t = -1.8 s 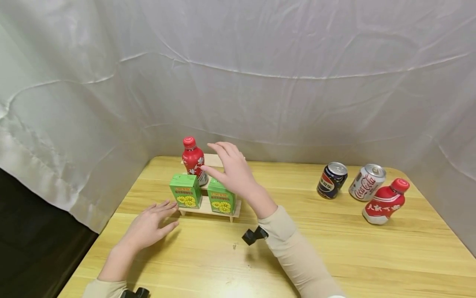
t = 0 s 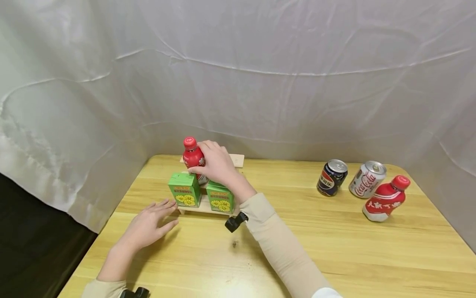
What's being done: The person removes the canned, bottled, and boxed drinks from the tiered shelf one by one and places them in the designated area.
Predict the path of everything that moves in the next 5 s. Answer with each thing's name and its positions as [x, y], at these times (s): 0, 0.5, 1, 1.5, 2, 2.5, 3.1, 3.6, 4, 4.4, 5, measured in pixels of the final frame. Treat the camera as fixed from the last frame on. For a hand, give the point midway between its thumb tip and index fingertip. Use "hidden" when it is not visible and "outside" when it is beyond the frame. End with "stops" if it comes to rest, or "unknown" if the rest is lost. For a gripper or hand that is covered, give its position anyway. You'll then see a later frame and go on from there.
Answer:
red drink bottle: [194, 161] [201, 157] [212, 154] [233, 154] [257, 160] [281, 170] [311, 183] [337, 194] [341, 196] stops
right hand: [193, 158] [199, 154] [211, 151] [230, 151] [256, 159] [279, 168] [309, 180] [336, 191] [341, 194] stops

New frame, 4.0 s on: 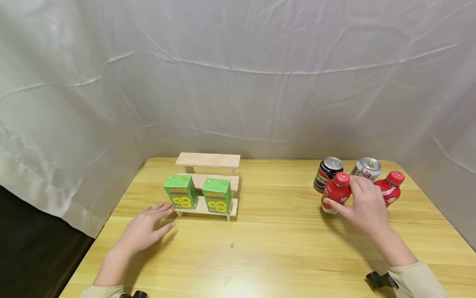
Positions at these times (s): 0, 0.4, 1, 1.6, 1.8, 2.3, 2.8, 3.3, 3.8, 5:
right hand: [337, 192] [340, 193] [339, 192] [344, 193] [344, 192] [348, 182] [338, 184] [299, 195] [261, 204] [223, 186]

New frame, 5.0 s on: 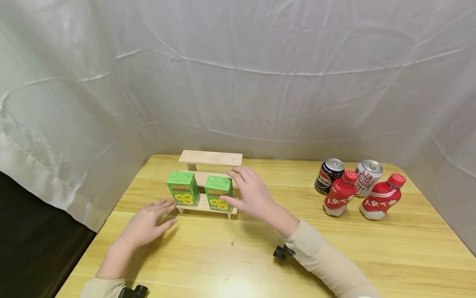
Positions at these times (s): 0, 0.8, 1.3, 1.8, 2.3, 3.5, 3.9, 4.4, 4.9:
green drink carton with yellow flowers: [219, 194] [218, 194] [219, 194] [236, 198] [258, 201] [327, 213] [346, 220] [372, 227] [387, 229]
right hand: [225, 184] [219, 188] [219, 189] [235, 193] [257, 197] [328, 210] [348, 217] [377, 224] [390, 224]

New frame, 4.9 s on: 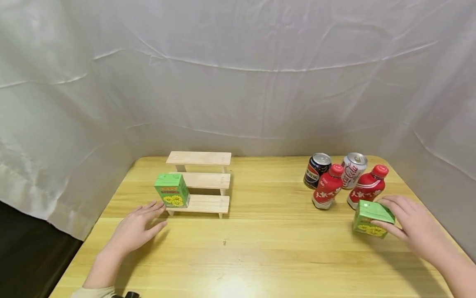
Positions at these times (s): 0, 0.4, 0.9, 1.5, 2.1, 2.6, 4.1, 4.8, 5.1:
right hand: [375, 213] [379, 215] [382, 211] [388, 210] [388, 210] [377, 207] [255, 204] [209, 207] [196, 204]

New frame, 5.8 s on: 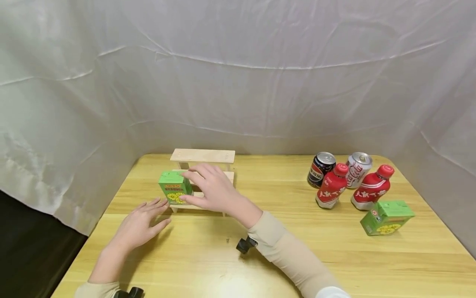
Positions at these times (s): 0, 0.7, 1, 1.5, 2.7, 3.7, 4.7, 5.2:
green drink carton with yellow flowers: [176, 188] [175, 188] [175, 188] [175, 188] [198, 190] [245, 200] [284, 212] [310, 214]
right hand: [183, 186] [172, 177] [172, 179] [171, 181] [195, 185] [242, 195] [282, 205] [309, 206]

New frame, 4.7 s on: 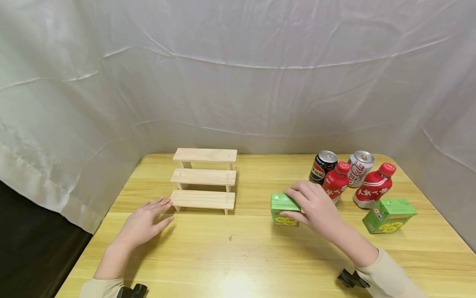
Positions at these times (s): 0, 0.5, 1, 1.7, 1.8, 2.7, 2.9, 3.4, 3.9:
green drink carton with yellow flowers: [286, 209] [312, 211] [329, 212] [342, 213] stops
left hand: [174, 210] [174, 210] [174, 210] [174, 210] [174, 210] [174, 210] [174, 210] [171, 205] [171, 186]
right hand: [284, 203] [311, 204] [329, 204] [342, 206] [343, 206] [345, 208] [346, 207] [345, 205] [346, 187]

